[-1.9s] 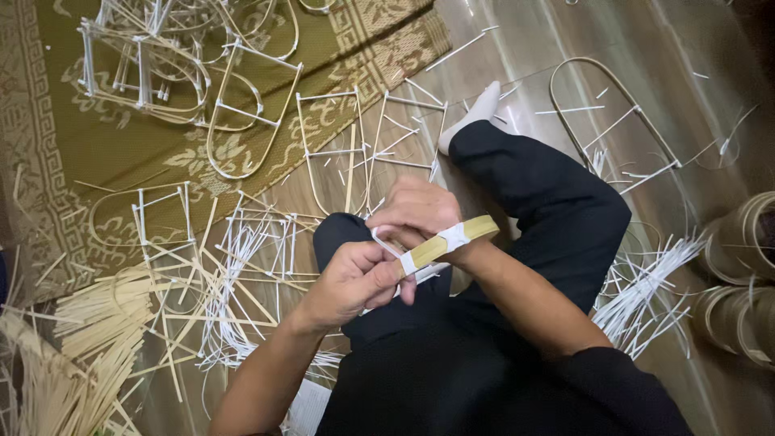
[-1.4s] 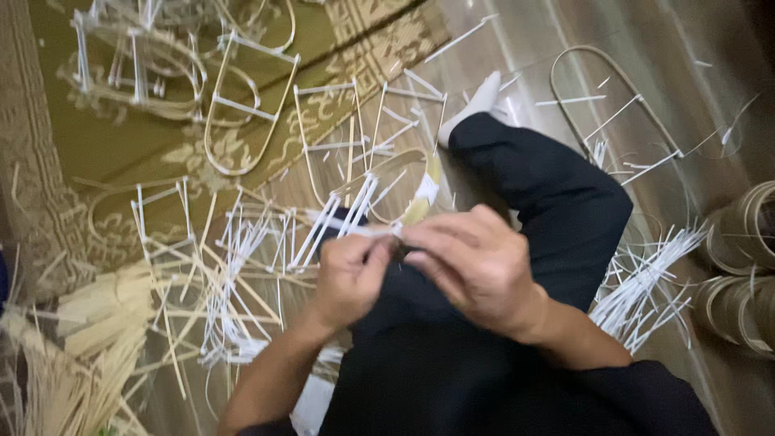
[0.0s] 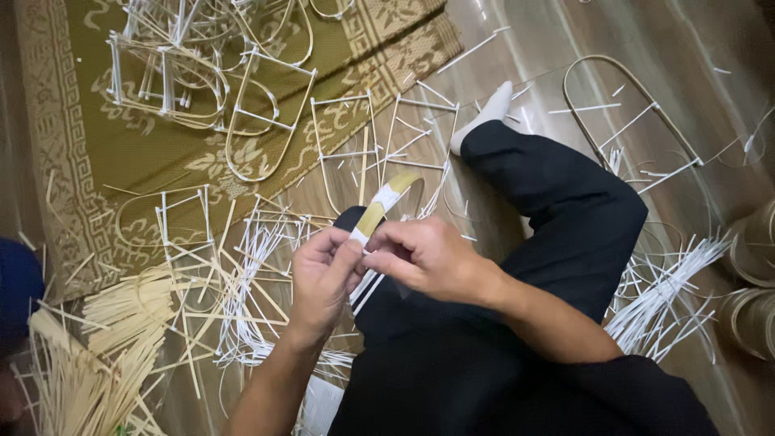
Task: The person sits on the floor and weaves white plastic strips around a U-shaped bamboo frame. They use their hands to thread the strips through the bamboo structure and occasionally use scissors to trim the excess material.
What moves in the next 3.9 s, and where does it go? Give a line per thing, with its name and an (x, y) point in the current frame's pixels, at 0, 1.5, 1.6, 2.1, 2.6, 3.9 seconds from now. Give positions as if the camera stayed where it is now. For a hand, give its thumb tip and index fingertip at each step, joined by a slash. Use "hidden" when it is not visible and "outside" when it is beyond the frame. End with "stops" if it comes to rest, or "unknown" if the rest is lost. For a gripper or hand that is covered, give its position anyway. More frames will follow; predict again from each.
U-shaped bamboo frame: (381, 224) (337, 292) (340, 296) (362, 348) (357, 363) (338, 357)
white plastic strip: (361, 240) (405, 225) (409, 230) (426, 258) (408, 261) (408, 263)
left hand: (354, 242)/(359, 248) (396, 223)/(401, 217) (405, 229)/(409, 214) (417, 252)/(428, 273) (403, 271)/(403, 258) (403, 274)/(404, 265)
right hand: (372, 260)/(376, 250) (413, 221)/(403, 215) (415, 226)/(404, 225) (421, 249)/(412, 251) (415, 266)/(408, 264) (416, 267)/(410, 267)

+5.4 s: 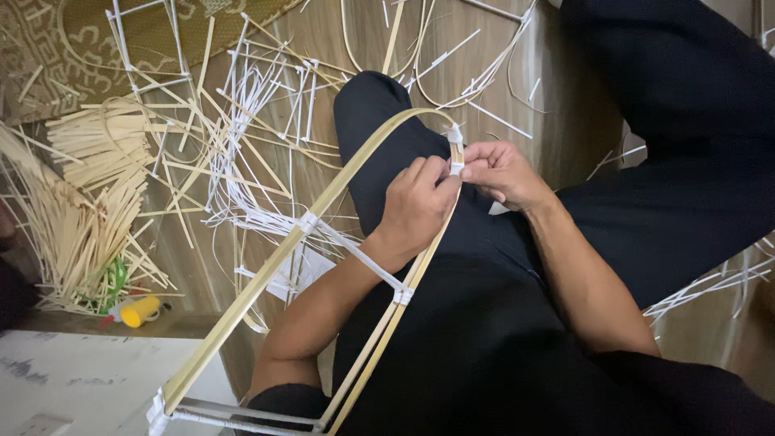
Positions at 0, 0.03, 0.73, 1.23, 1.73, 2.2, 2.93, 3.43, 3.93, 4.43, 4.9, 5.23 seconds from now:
U-shaped bamboo frame: (345, 264) (345, 264) (345, 264) (353, 262) (354, 259) (368, 262) (352, 261) (347, 268) (339, 271) (333, 263) (334, 242) (287, 201)
white plastic strip: (457, 168) (457, 168) (459, 171) (459, 162) (449, 162) (455, 153) (447, 155) (441, 160) (437, 160) (426, 152) (435, 136) (363, 96)
left hand: (456, 190)/(456, 183) (456, 189)/(455, 184) (454, 189)/(455, 179) (464, 154)/(448, 159) (430, 142)/(428, 142) (458, 159)/(453, 152) (426, 135)/(425, 137) (432, 146)/(432, 143) (435, 161)/(432, 156) (406, 139)/(408, 139) (430, 162)/(450, 174) (374, 126)/(385, 132)
right hand: (464, 172)/(458, 170) (464, 172)/(458, 170) (465, 172)/(460, 169) (464, 172)/(454, 161) (457, 169)/(446, 146) (451, 178)/(439, 147) (447, 175)/(441, 126) (436, 177)/(430, 131) (432, 172)/(423, 119) (426, 171)/(425, 120) (438, 158)/(444, 111) (515, 141)/(523, 104)

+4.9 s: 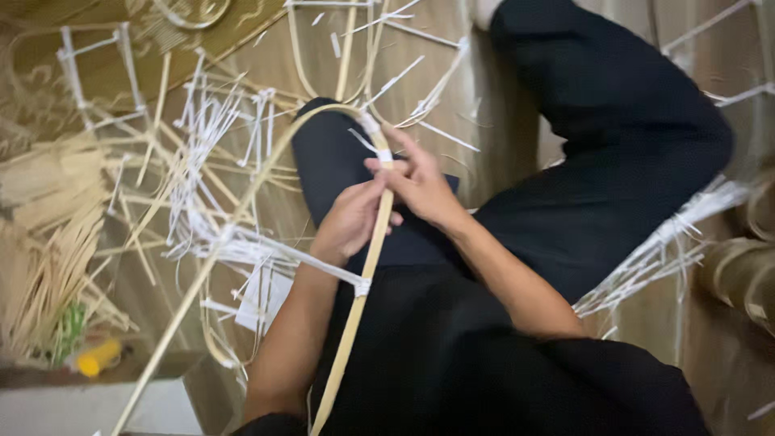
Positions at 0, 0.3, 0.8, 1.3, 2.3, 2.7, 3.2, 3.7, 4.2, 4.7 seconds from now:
U-shaped bamboo frame: (291, 260) (244, 224) (259, 95) (443, 60) (447, 108) (451, 124) (447, 118) (461, 125) (472, 118) (462, 139)
black scissors: hidden hidden hidden hidden (698, 262) (489, 186) (455, 171) (460, 164) (459, 165) (607, 170)
white plastic strip: (380, 153) (313, 121) (333, 101) (377, 60) (398, 131) (388, 138) (380, 148) (394, 151) (413, 161) hidden
left hand: (378, 177)/(399, 187) (326, 148)/(337, 153) (138, 41)/(146, 40) (376, 108)/(387, 105) (393, 141)/(405, 112) (383, 144)/(402, 133) (374, 153)/(392, 147) (391, 159)/(409, 150) (409, 164)/(426, 153) (373, 123)/(398, 140)
right hand: (384, 173)/(387, 130) (448, 152)/(453, 119) (624, 232)/(616, 240) (558, 250)/(559, 256) (675, 261)/(681, 265) (474, 207)/(492, 174) (451, 186)/(472, 161) (463, 182)/(483, 161) (465, 189)/(485, 162) (562, 178)/(583, 154)

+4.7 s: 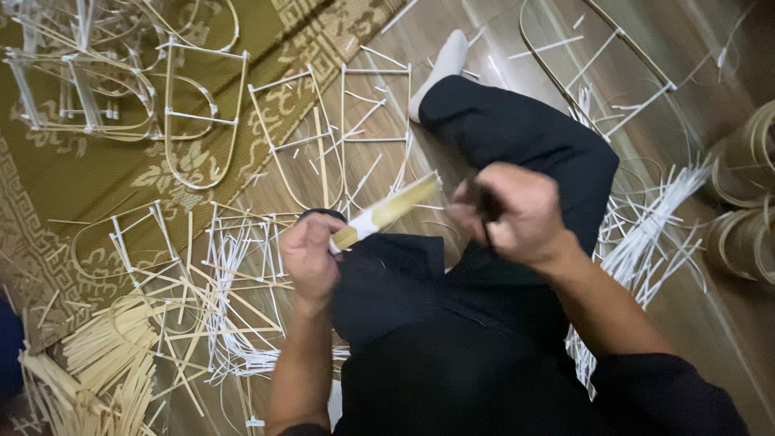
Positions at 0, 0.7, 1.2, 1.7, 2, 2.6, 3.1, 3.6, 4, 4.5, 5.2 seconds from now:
U-shaped bamboo frame: (385, 213) (368, 181) (397, 184) (426, 193) (427, 194) (336, 155) (324, 182) (322, 222) (319, 221) (315, 227) (256, 203)
black scissors: (482, 203) (422, 206) (455, 180) (480, 199) (477, 195) (439, 209) (380, 251) (359, 269) (366, 275) (359, 270) (684, 222)
left hand: (314, 221)/(340, 228) (361, 201)/(370, 204) (373, 213)/(384, 225) (419, 234)/(425, 250) (426, 245)/(422, 255) (259, 176)/(281, 181) (222, 195)/(244, 195) (210, 239)/(230, 240) (204, 242)/(226, 246) (204, 247)/(222, 254) (138, 263)/(149, 262)
right hand: (456, 218)/(461, 198) (397, 231)/(407, 213) (430, 198)/(438, 191) (442, 223)/(445, 210) (435, 222)/(446, 210) (413, 211)/(423, 202) (378, 261)/(384, 254) (368, 281)/(369, 269) (368, 277)/(367, 269) (360, 275)/(363, 263) (665, 201)/(649, 206)

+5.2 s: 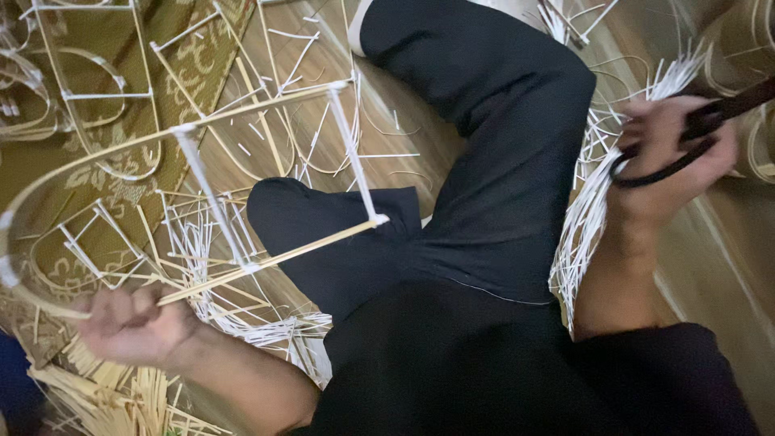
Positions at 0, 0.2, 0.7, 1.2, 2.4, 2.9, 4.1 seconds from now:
U-shaped bamboo frame: (194, 203) (192, 200) (196, 195) (192, 198) (177, 216) (208, 253) (248, 238)
black scissors: (700, 127) (622, 150) hidden hidden hidden hidden hidden
left hand: (85, 310)/(91, 311) (60, 316)/(95, 326) (86, 303)/(107, 314) (81, 306)/(90, 304) (172, 296)/(193, 299) (200, 292)/(217, 302) (216, 269)/(247, 280)
right hand: (674, 103)/(654, 112) (641, 135)/(610, 142) (535, 206)/(530, 206) (526, 211)/(524, 212) (581, 144)/(588, 135) (581, 103)/(584, 96) (593, 102)/(602, 88)

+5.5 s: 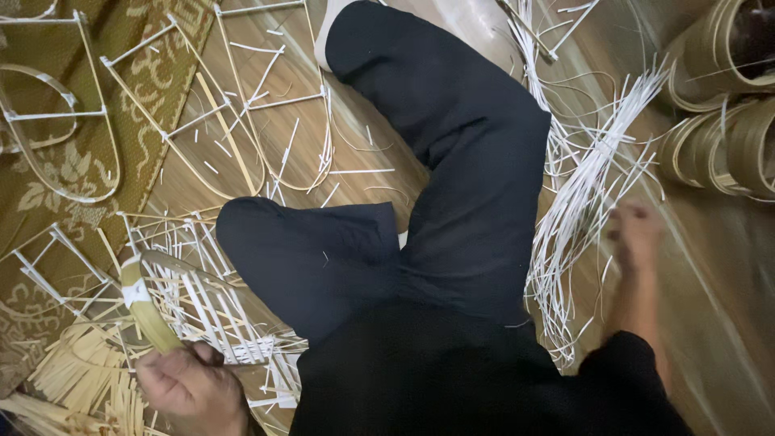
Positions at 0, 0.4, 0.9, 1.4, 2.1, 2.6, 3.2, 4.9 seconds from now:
U-shaped bamboo frame: (182, 309) (162, 297) (185, 310) (164, 302) (150, 300) (157, 296) (177, 273) (183, 280)
white plastic strip: hidden hidden (183, 240) (143, 241) (118, 236) (119, 238) (142, 217) (174, 200)
white plastic strip: (630, 182) (671, 79) (129, 425) (291, 312) (484, 149) hidden hidden hidden
left hand: (161, 352)/(185, 355) (194, 346)/(209, 335) (216, 361)/(239, 358) (171, 362)/(210, 354) (140, 365)/(180, 357) (148, 349)/(188, 351) (162, 329)/(187, 333) (208, 341)/(225, 325)
right hand: (621, 199)/(624, 197) (700, 194)/(734, 154) (282, 351)/(260, 321) (407, 267)/(402, 234) (579, 169)/(574, 148) outside (576, 137)/(575, 131) (755, 216)/(766, 201)

